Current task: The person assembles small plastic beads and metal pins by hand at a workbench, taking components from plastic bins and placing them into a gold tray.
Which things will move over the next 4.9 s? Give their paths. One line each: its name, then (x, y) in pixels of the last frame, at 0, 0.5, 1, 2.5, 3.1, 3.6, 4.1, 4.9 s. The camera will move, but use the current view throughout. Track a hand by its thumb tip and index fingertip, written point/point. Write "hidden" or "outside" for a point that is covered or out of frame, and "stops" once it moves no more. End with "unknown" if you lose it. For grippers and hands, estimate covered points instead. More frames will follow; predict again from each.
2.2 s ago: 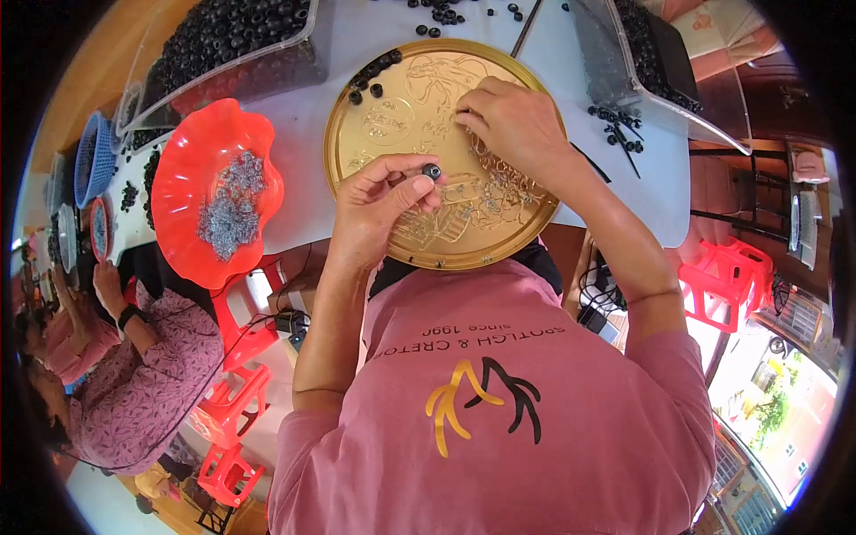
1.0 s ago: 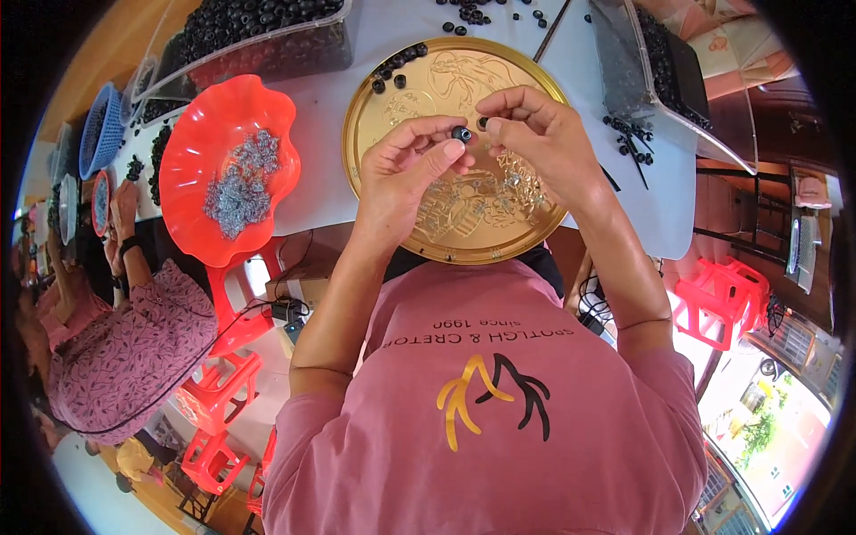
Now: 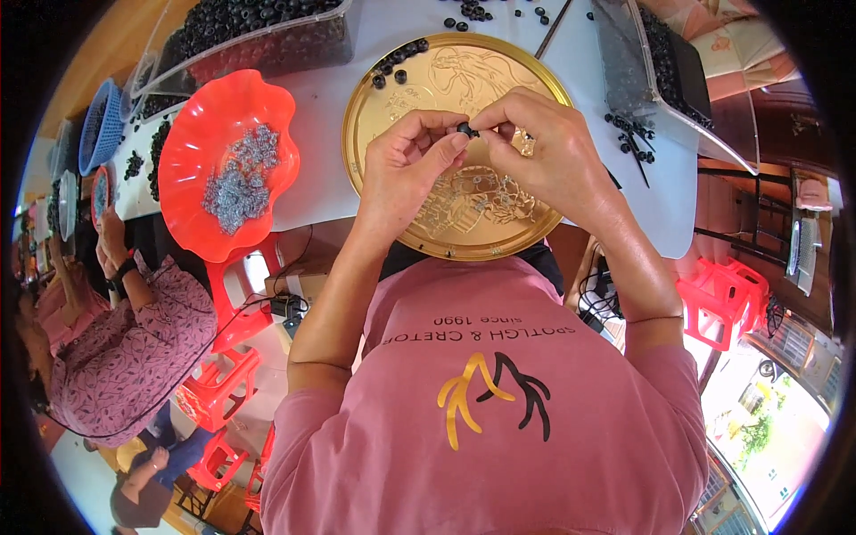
large black plastic bead: (464, 128) (464, 133) (469, 131) (477, 129) (480, 131) stops
small black plastic cap: (475, 132) (473, 135) (486, 128) (493, 128) (490, 132) stops
left hand: (462, 137)/(461, 121) (466, 147)/(464, 128) (470, 145)/(469, 121) (477, 142)/(478, 123) (480, 144)/(479, 126) (478, 146)/(481, 129) (481, 147)/(482, 130) (481, 144)/(484, 123)

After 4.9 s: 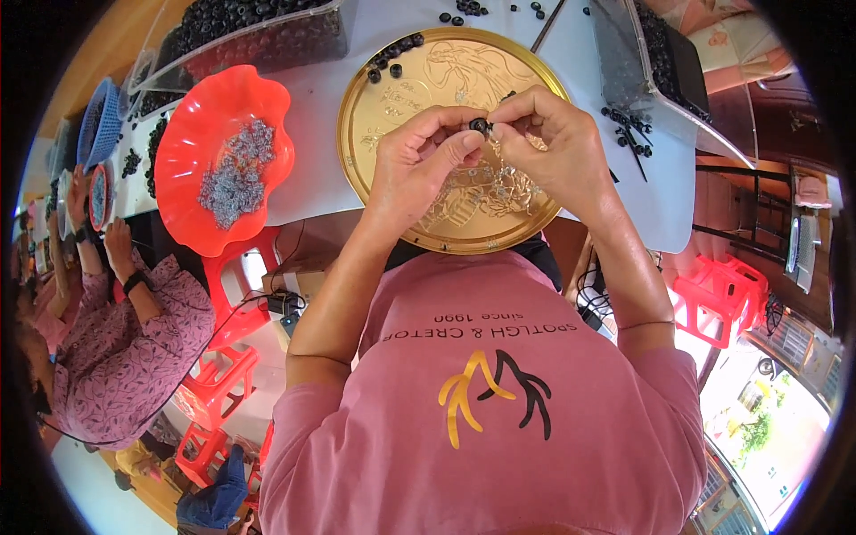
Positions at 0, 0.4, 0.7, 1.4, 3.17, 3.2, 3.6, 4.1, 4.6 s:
large black plastic bead: (479, 126) (475, 130) (475, 125) (479, 122) (485, 131) (486, 131) (489, 130) (489, 159) (542, 122)
small black plastic cap: (490, 127) (509, 113) (512, 122) (488, 124) hidden hidden hidden hidden hidden
left hand: (476, 136)/(479, 116) (467, 140)/(476, 114) (473, 138)/(474, 110) (474, 131)/(479, 107) (481, 140)/(483, 116) (483, 143)/(486, 118) (488, 141)/(495, 123) (481, 162)/(499, 140) (502, 172)/(510, 120)
right hand: (499, 127)/(499, 118) (517, 114)/(513, 107) (518, 125)/(514, 114) (499, 126)/(497, 110) (505, 132)/(504, 124) (506, 133)/(504, 125) (507, 134)/(509, 124) (507, 156)/(479, 147) (554, 129)/(542, 111)

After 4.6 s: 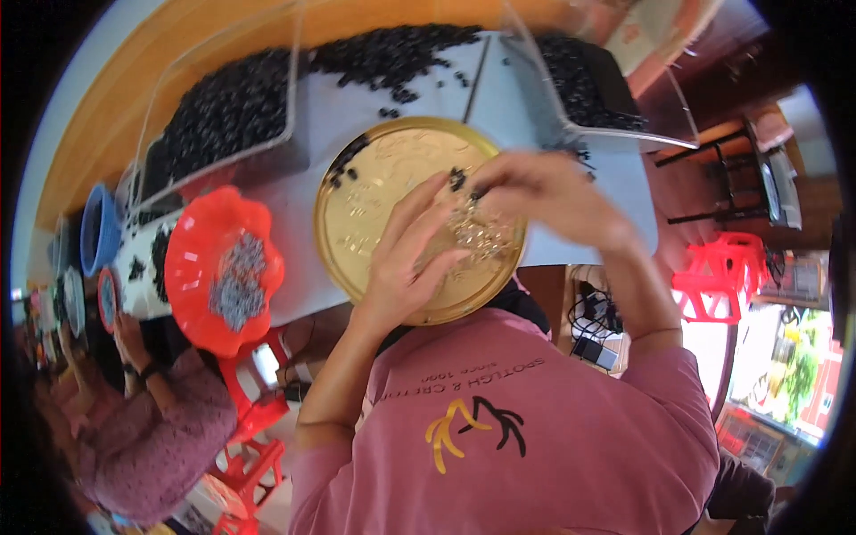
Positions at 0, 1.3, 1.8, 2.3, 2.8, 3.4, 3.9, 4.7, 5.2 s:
large black plastic bead: hidden (383, 209) (383, 218) (398, 209) (404, 208) (408, 208) (419, 210) (414, 224) (404, 254)
small metal spring pin: hidden (428, 185) (413, 184) (413, 205) (420, 210) (418, 206) (426, 208) hidden hidden
left hand: (455, 245)/(450, 200) (386, 217)/(385, 199) (379, 226)/(378, 204) (391, 218)/(391, 192) (408, 220)/(401, 194) (411, 220)/(399, 184) (416, 221)/(410, 184) (414, 236)/(405, 208) (404, 267)/(402, 246)
right hand: (488, 197)/(477, 183) (441, 181)/(435, 171) (420, 182)/(419, 173) (425, 206)/(413, 198) (430, 211)/(415, 200) (427, 204)/(421, 194) (431, 205)/(428, 200) (423, 218)/(414, 197) (456, 213)/(455, 205)

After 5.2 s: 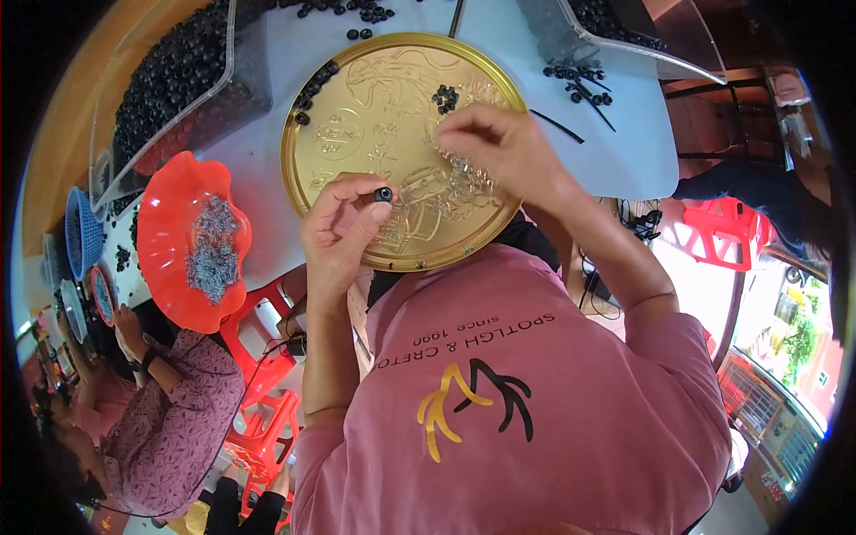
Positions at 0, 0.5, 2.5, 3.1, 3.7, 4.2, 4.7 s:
large black plastic bead: (384, 195) (389, 177) (401, 166) (399, 153) (407, 152) (405, 160) (428, 180)
small black plastic cap: hidden hidden (422, 119) (426, 134) (415, 151) hidden hidden
left hand: (386, 210)/(381, 186) (390, 193)/(385, 167) (401, 183)/(395, 154) (397, 167)/(394, 138) (407, 163)/(405, 137) (411, 176)/(405, 145) (432, 189)/(437, 158)
right hand: (444, 141)/(443, 131) (474, 116)/(467, 102) (444, 112)/(415, 112) (435, 135)/(427, 119) (426, 150)/(424, 137) (423, 154)/(416, 140) (438, 174)/(417, 180)

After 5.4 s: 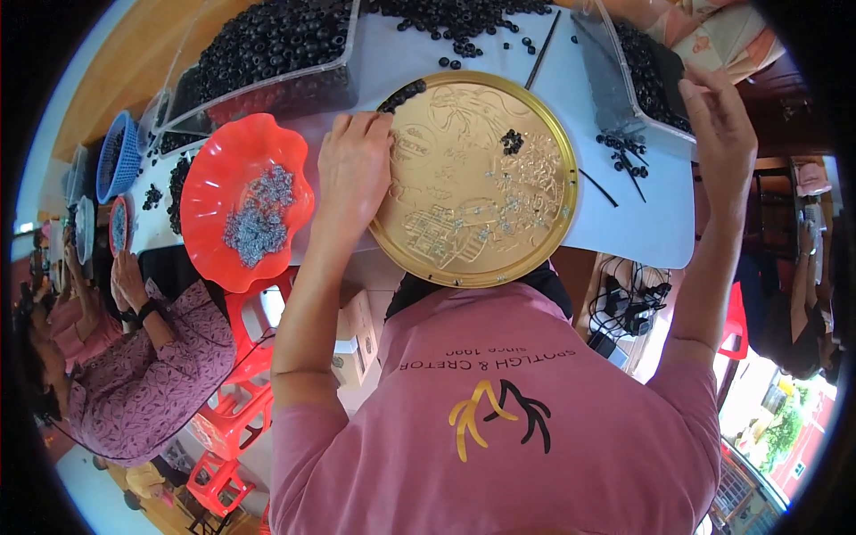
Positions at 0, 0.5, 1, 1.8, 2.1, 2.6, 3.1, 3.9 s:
large black plastic bead: hidden (403, 137) (446, 171) (471, 177) (464, 172) (463, 177) (478, 186) (487, 188)
left hand: (383, 137)/(388, 118) (404, 143)/(409, 128) (443, 178)/(446, 153) (470, 193)/(469, 162) (470, 187)/(462, 160) (472, 190)/(464, 166) (489, 202)/(481, 180) (488, 198)/(488, 180)
right hand: (679, 88)/(683, 62) (528, 174)/(524, 166) (507, 175)/(509, 167) (496, 182)/(479, 171) (500, 174)/(479, 168) (501, 173)/(482, 169) (499, 179)/(489, 182) (504, 175)/(484, 194)

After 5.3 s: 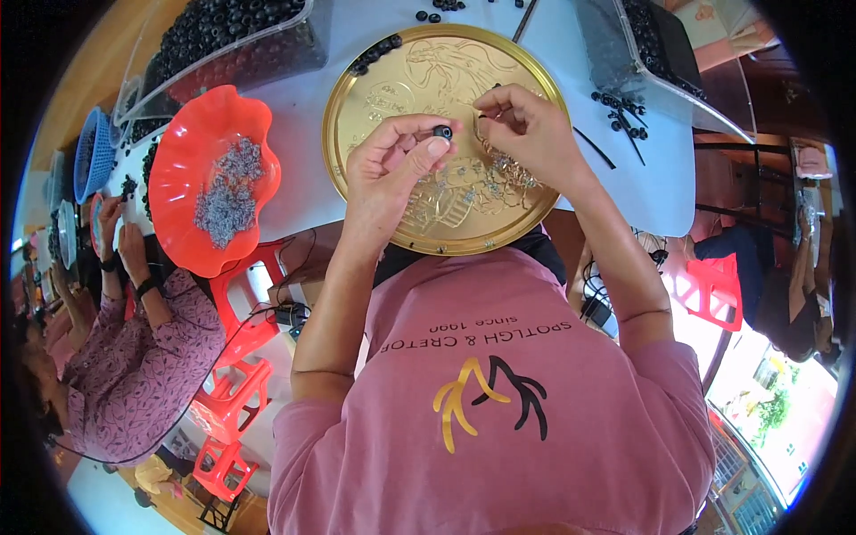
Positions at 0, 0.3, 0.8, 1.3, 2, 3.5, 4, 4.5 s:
large black plastic bead: (443, 132) (459, 143) (453, 140) (453, 134) (467, 131) hidden hidden hidden
left hand: (444, 145)/(444, 124) (458, 156)/(460, 128) (455, 153)/(458, 126) (449, 146)/(454, 121) (465, 139)/(466, 122) (431, 143)/(438, 113) (365, 93)/(366, 69) (376, 83)/(373, 76)
right hand: (483, 122)/(481, 107) (490, 109)/(477, 99) (491, 116)/(478, 102) (505, 114)/(489, 103) (483, 137)/(479, 112) (661, 82)/(651, 56) (592, 105)/(585, 89) (532, 127)/(527, 119)

